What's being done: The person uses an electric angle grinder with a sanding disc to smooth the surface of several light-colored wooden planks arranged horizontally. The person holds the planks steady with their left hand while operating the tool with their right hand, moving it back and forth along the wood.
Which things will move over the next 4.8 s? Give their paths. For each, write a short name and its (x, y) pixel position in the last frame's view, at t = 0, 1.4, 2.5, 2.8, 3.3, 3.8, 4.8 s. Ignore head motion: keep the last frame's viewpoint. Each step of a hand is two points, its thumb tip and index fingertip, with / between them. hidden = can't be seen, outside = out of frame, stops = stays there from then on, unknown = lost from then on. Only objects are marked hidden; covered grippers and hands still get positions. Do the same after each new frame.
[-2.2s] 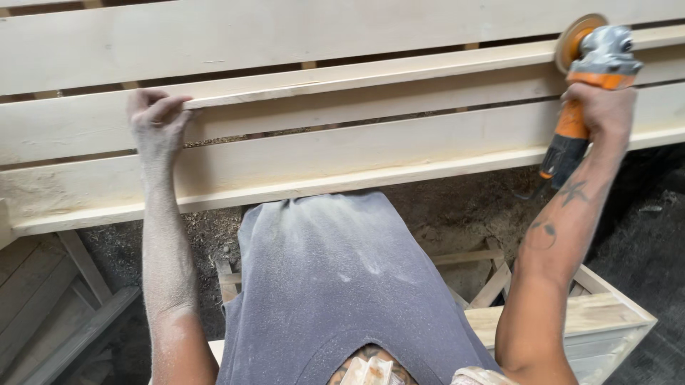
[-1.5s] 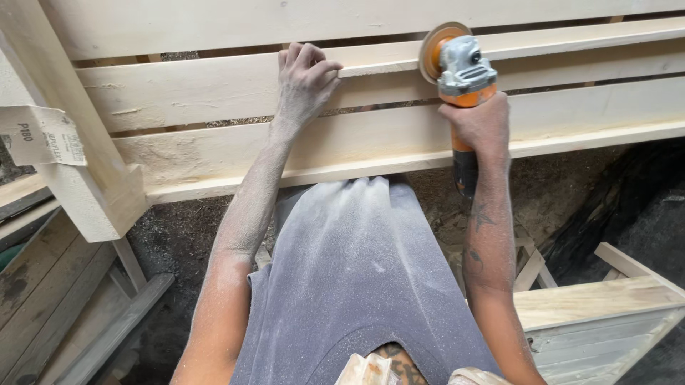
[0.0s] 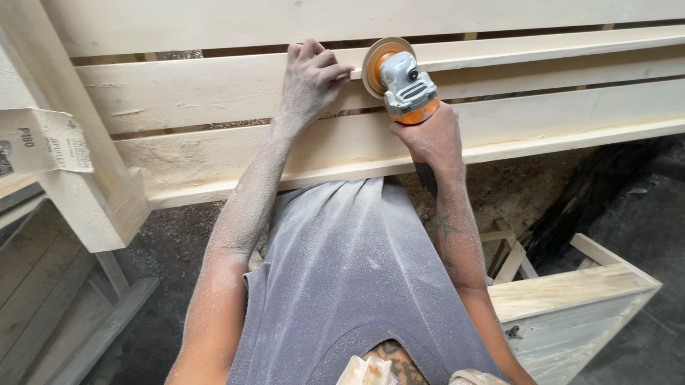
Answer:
orange and silver angle grinder: (411, 98) (413, 98) (397, 103) (402, 104) (393, 104) (497, 95) (396, 102)
long thin wooden strip: (557, 49) (527, 52) (515, 47) (513, 49) (535, 48) (568, 47) (530, 46)
left hand: (351, 79)/(349, 69) (350, 79)/(346, 70) (347, 78)/(341, 67) (345, 77)/(340, 67) (345, 78)/(340, 67) (340, 74)/(336, 68) (339, 72)/(335, 63)
right hand: (395, 126)/(410, 113) (392, 127)/(407, 116) (379, 133)/(394, 122) (384, 132)/(400, 122) (377, 135)/(395, 120) (472, 120)/(488, 105) (379, 129)/(398, 112)

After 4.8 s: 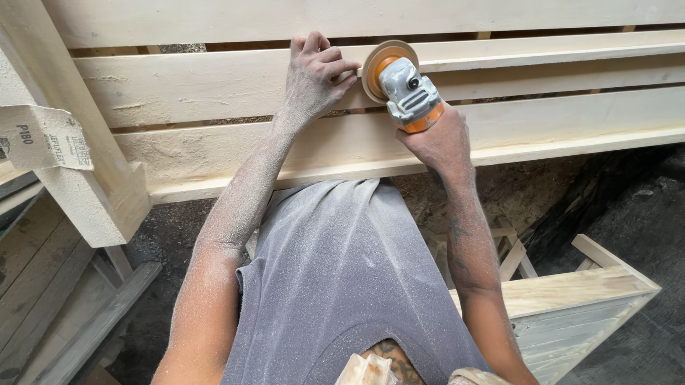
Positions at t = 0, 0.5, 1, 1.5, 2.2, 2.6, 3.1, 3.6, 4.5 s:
orange and silver angle grinder: (415, 107) (492, 110) (550, 106) (426, 95) (662, 102) (654, 136) (510, 97) (594, 87) (498, 85)
long thin wooden strip: (557, 56) (569, 54) (577, 62) (566, 54) (585, 53) (593, 53) (574, 54) (618, 49) (579, 50)
left hand: (358, 75)/(355, 66) (357, 72)/(352, 64) (358, 73)/(357, 64) (370, 67)/(370, 58) (354, 61)/(352, 51) (376, 55)/(362, 54) (314, 64)/(300, 66) (308, 64)/(302, 60) (318, 73)/(318, 73)
right hand: (398, 134)/(417, 117) (466, 133)/(487, 118) (522, 125)/(538, 113) (412, 122)/(432, 106) (632, 117)/(641, 108) (621, 146)/(632, 134) (494, 121)/(504, 115) (566, 106)/(582, 95) (475, 112)/(490, 100)

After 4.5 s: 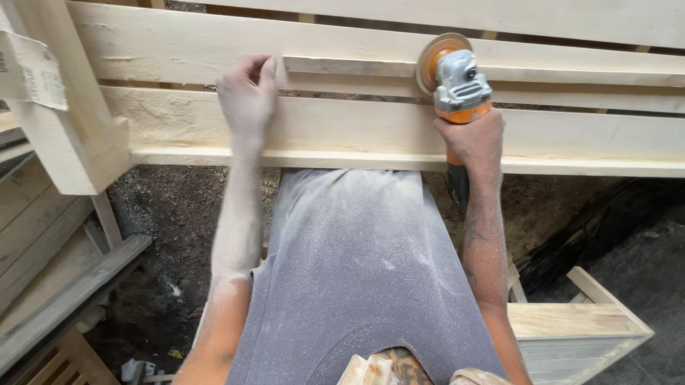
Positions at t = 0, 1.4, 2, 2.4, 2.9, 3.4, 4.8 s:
orange and silver angle grinder: (462, 98) (355, 95) (447, 97) (525, 85) (474, 75) (441, 80) (502, 55)
left hand: (269, 56)/(271, 57) (397, 132)/(407, 117) (487, 148)/(489, 134) (574, 131)/(561, 123) (516, 126)/(510, 113) (484, 127)/(486, 115) (551, 104)/(549, 98)
right hand: (436, 123)/(454, 113) (372, 126)/(381, 101) (447, 125)/(470, 107) (513, 108)/(532, 92) (466, 110)/(481, 97) (444, 109)/(449, 103) (488, 96)/(497, 84)

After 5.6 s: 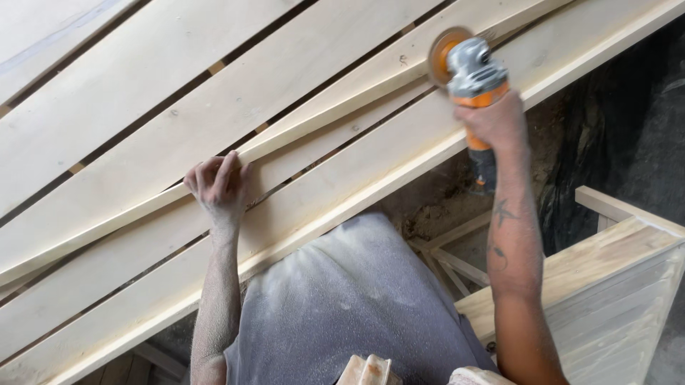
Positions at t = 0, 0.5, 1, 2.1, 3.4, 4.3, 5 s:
orange and silver angle grinder: (477, 83) (515, 58) (407, 88) (393, 102) (392, 109) (486, 41) (480, 56)
long thin wooden strip: (337, 109) (342, 105) (326, 108) (323, 123) (323, 121) (334, 102) (347, 96)
left hand: (248, 164)/(233, 154) (259, 164)/(243, 156) (249, 174)/(233, 167) (261, 177)/(241, 171) (249, 187)/(231, 183) (238, 189)/(220, 187) (250, 182)/(233, 177)
right hand: (456, 113)/(473, 94) (490, 86)/(503, 69) (400, 121)/(419, 101) (390, 130)/(405, 111) (386, 138)/(402, 120) (469, 78)/(479, 57) (469, 92)/(484, 70)

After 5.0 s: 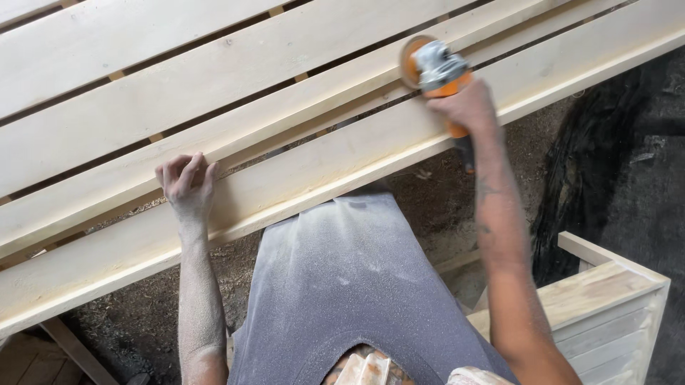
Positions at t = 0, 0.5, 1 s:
orange and silver angle grinder: (443, 75) (562, 52) (513, 62)
long thin wooden strip: (326, 104) (346, 91) (337, 93)
right hand: (433, 107)/(447, 89) (528, 77)/(540, 60) (487, 90)/(499, 74)

